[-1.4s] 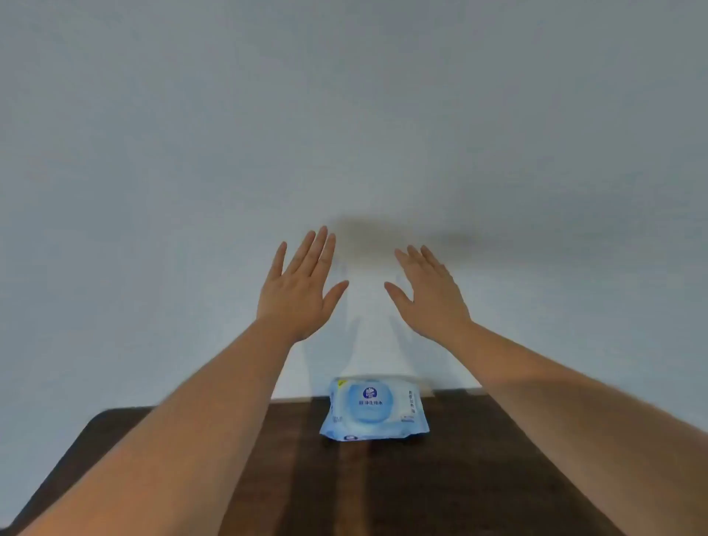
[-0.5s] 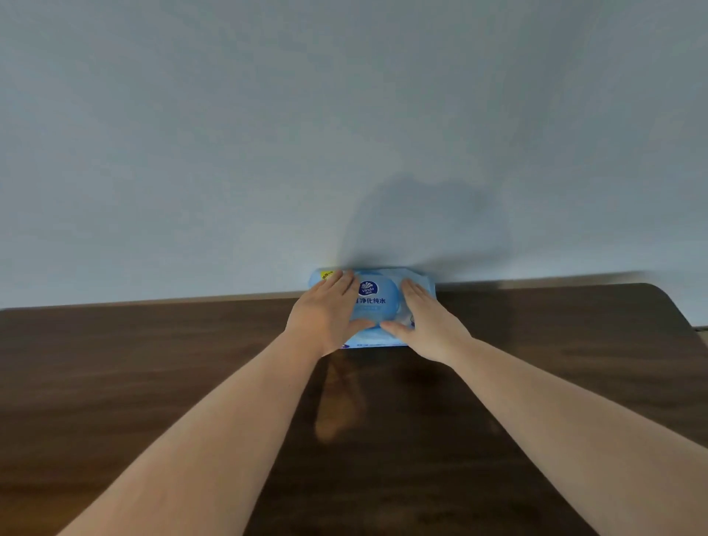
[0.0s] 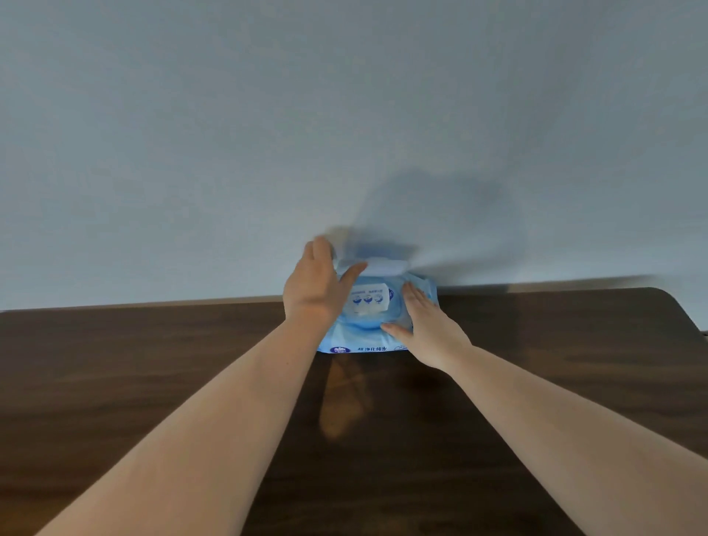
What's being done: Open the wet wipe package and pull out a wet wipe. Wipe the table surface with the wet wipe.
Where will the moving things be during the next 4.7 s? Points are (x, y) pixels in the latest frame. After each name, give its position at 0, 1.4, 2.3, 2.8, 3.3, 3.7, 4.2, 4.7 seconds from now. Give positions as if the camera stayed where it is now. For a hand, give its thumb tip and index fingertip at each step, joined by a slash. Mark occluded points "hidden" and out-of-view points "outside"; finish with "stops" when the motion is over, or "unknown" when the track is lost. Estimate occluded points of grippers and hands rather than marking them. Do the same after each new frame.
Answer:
white wet wipe: hidden (363, 300) (376, 303) (345, 322) (284, 363) (187, 420) (29, 443) (7, 444)
left hand: (359, 255)/(333, 259) (313, 295)/(306, 306) (395, 335)/(380, 309) (305, 319)/(293, 340) (206, 424)/(161, 376) outside outside outside
right hand: (380, 320)/(403, 278) (374, 292)/(376, 296) (382, 298)/(386, 297) (396, 288)/(398, 309) (264, 327)/(276, 342) (144, 441)/(174, 402) outside/(3, 440) outside

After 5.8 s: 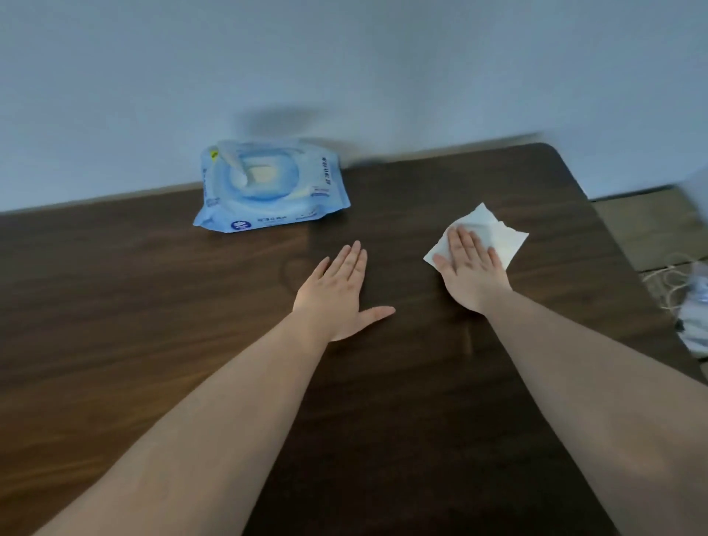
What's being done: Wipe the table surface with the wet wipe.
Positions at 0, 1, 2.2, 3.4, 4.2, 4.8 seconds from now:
white wet wipe: (477, 243) (376, 259) outside (605, 269) (332, 317) outside
left hand: (393, 304)/(366, 245) (306, 337)/(260, 276) outside (455, 349)/(410, 291) (194, 469)/(115, 423) outside
right hand: (438, 252)/(453, 227) (339, 278)/(349, 244) outside (564, 273)/(575, 248) (297, 351)/(300, 307) outside

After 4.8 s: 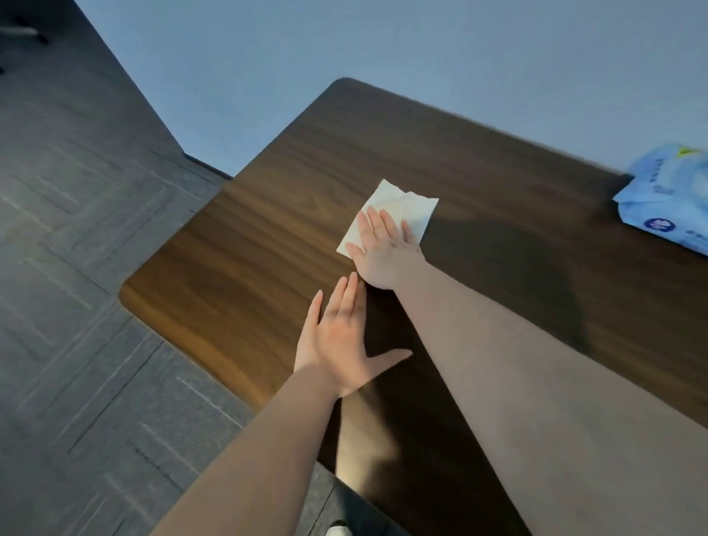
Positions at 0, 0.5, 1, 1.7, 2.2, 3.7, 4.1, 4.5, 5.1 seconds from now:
white wet wipe: (388, 222) (321, 212) (531, 292) outside outside outside outside outside (432, 341)
left hand: (411, 343)/(364, 275) (395, 343)/(376, 288) (416, 349)/(368, 278) outside (609, 428)/(570, 336) (611, 463)/(572, 359) outside outside (316, 404)/(267, 322)
right hand: (351, 241)/(361, 212) (287, 231)/(294, 200) (487, 301)/(501, 267) outside outside outside outside outside (386, 355)/(406, 316)

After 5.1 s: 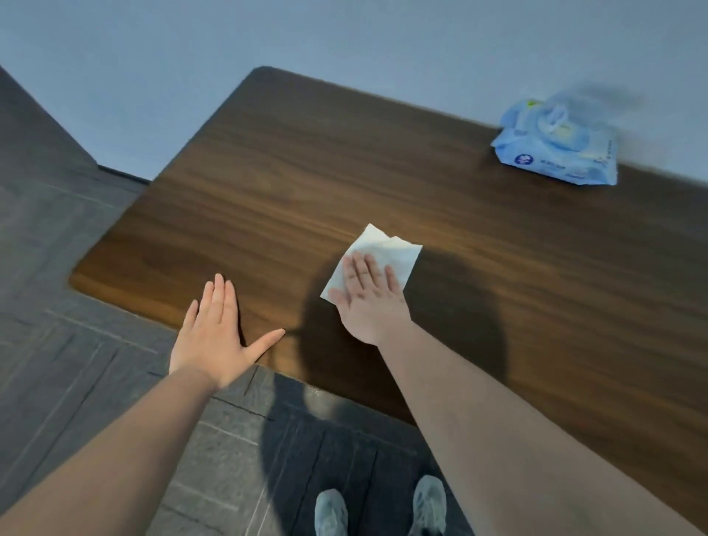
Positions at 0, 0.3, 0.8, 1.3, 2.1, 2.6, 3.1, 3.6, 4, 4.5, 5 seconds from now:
white wet wipe: (372, 267) (255, 237) (271, 235) (568, 328) outside (588, 326) (282, 238) (267, 245) (465, 297) outside outside
left hand: (284, 326)/(228, 277) (269, 321)/(223, 272) (272, 326)/(219, 276) (435, 350)/(406, 285) outside/(675, 368) (509, 387)/(460, 310) (286, 344)/(229, 286) (285, 347)/(233, 290) (363, 348)/(321, 287) (650, 432)/(615, 353) (677, 427)/(643, 354)
right hand: (336, 285)/(349, 253) (219, 260)/(230, 229) (237, 253)/(248, 224) (524, 328)/(540, 302) outside (550, 332)/(560, 302) (247, 262)/(256, 230) (234, 271)/(241, 239) (427, 311)/(438, 278) outside outside

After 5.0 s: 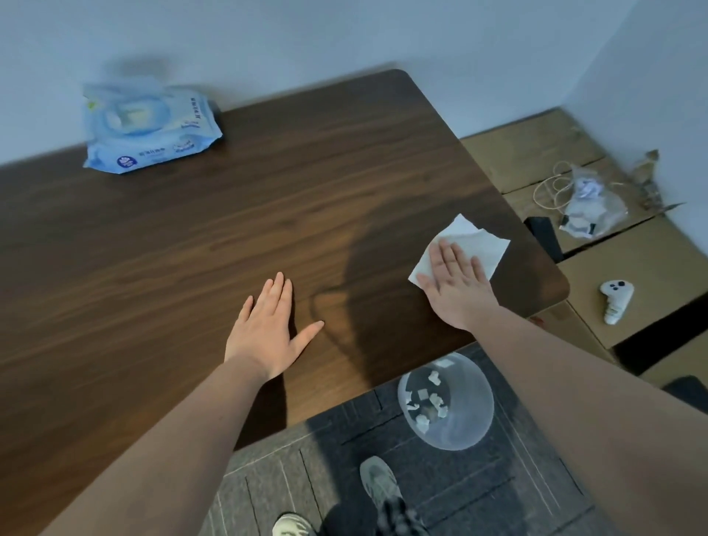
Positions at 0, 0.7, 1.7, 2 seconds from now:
white wet wipe: (459, 256) (72, 393) outside outside
left hand: (320, 318)/(288, 273) outside outside outside
right hand: (421, 271)/(435, 241) (43, 452)/(33, 406) outside outside

